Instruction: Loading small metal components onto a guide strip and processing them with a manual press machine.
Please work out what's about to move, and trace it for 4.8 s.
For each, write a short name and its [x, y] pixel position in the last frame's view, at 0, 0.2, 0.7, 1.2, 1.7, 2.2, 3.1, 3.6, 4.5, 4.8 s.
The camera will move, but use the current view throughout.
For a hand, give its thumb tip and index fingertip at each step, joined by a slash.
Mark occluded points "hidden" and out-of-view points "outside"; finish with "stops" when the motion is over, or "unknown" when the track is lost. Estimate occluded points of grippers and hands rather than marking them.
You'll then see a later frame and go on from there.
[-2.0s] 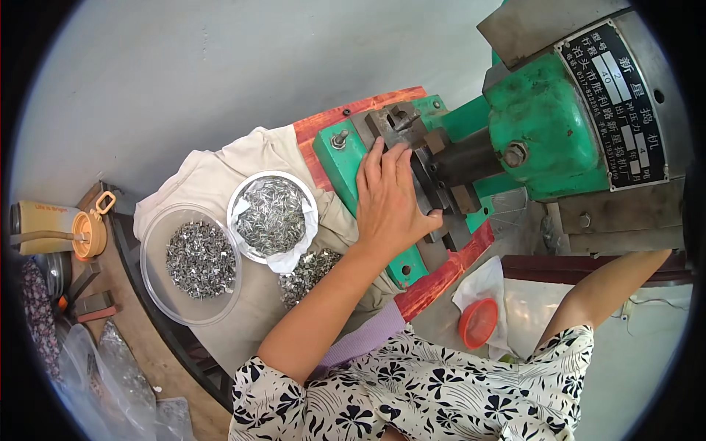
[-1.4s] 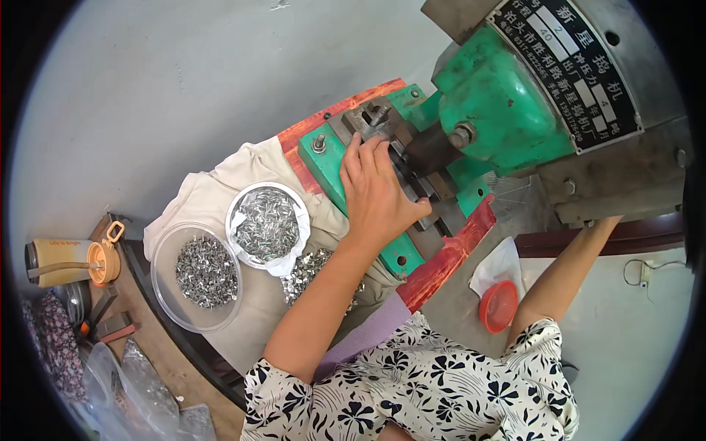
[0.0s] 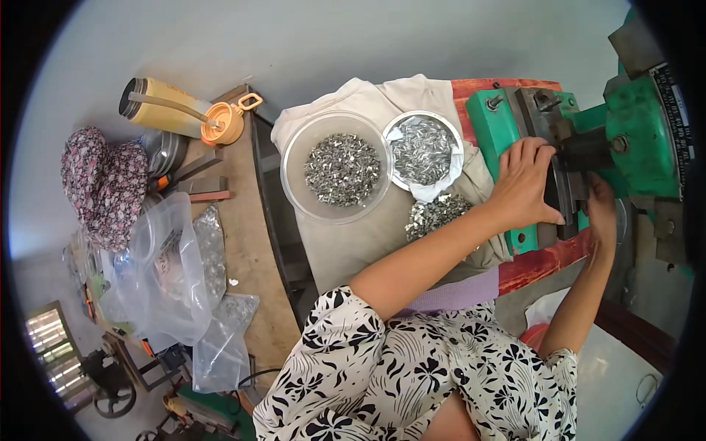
slotted metal guide strip: [560, 190] [557, 193] [566, 215] [464, 245] [321, 149] [425, 265] [398, 311] [400, 309] [438, 281] [434, 289]
flat dark metal cover strip: hidden hidden hidden hidden [349, 154] [472, 283] [406, 298] [406, 298] [469, 283] [487, 281]
left hand: [551, 222]/[549, 149] [548, 222]/[544, 152] [502, 293]/[511, 282] [456, 218]/[451, 206] [325, 153]/[326, 132] [414, 269]/[423, 263] [384, 325]/[384, 304] [377, 321]/[377, 308] [405, 296]/[415, 278] [401, 303]/[411, 285]
right hand: [584, 181]/[576, 174] [591, 190]/[592, 179] [568, 236]/[570, 235] [483, 252]/[496, 229] [367, 147]/[364, 119] [494, 272]/[495, 269] [401, 286]/[395, 279] [401, 269]/[406, 264] [480, 293]/[483, 275] [500, 291]/[503, 278]

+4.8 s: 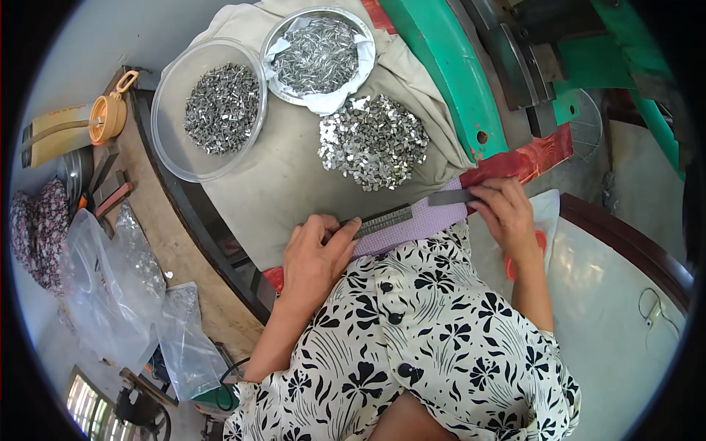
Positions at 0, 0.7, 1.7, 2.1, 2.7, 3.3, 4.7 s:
slotted metal guide strip: [379, 223] [348, 237] stops
flat dark metal cover strip: [452, 197] [481, 179] stops
left hand: [351, 245]/[355, 222] [345, 206]/[337, 178] [326, 220]/[321, 210] [335, 213]/[332, 203] [319, 225]/[320, 212] [304, 228]/[301, 217] [309, 203]/[303, 195]
right hand: [472, 207]/[472, 191] [380, 173]/[366, 163] [362, 212]/[359, 203] [372, 229]/[370, 223] [357, 205]/[350, 201] [383, 235]/[379, 225] [372, 237]/[371, 231]

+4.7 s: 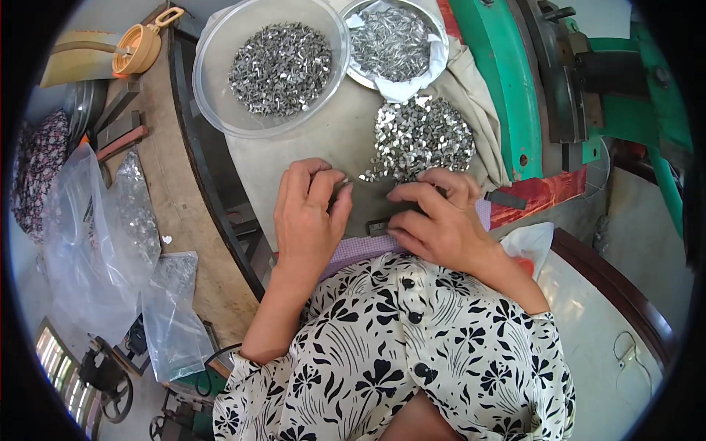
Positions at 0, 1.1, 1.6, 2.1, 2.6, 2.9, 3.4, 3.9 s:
left hand: [341, 188]/[338, 180] [368, 240]/[368, 229] [369, 244]/[366, 224] [375, 248]/[373, 232] [372, 247]/[369, 234] [371, 249]/[370, 235] [371, 247]/[371, 238] [369, 240]/[363, 229]
right hand: [398, 235]/[400, 229] [406, 209]/[406, 204] [395, 237]/[397, 228] [390, 218]/[390, 213] [415, 203]/[410, 197] [401, 201]/[396, 198] [400, 223]/[394, 215] [386, 188]/[390, 183]

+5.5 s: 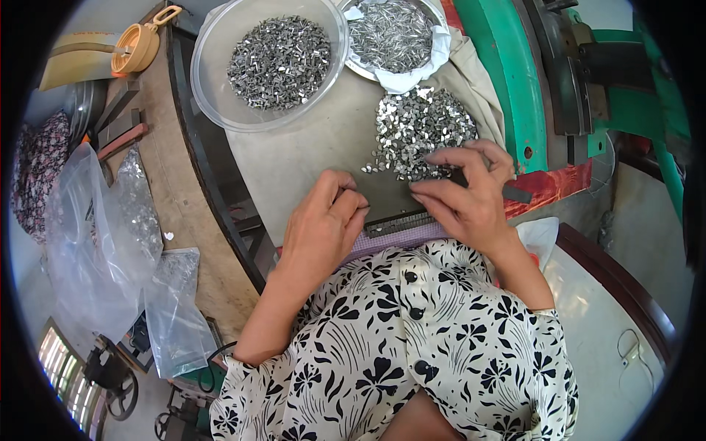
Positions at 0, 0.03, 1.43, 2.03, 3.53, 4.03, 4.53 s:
left hand: [360, 214]/[358, 205] [361, 216]/[358, 207] [376, 244]/[372, 226] [371, 254]/[379, 236] [343, 204]/[344, 193] [361, 195]/[360, 185] [355, 214]/[355, 202]
right hand: [423, 197]/[421, 188] [420, 195]/[418, 185] [420, 212]/[419, 206] [419, 209]/[418, 204] [415, 216]/[416, 213] [410, 233]/[407, 226] [414, 195]/[413, 185]

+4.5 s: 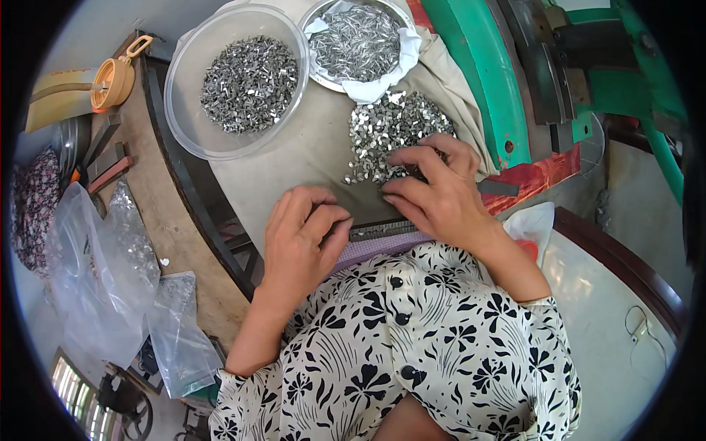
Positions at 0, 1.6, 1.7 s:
left hand: [339, 225]/[338, 215] [370, 247]/[370, 226] [370, 248]/[369, 226]

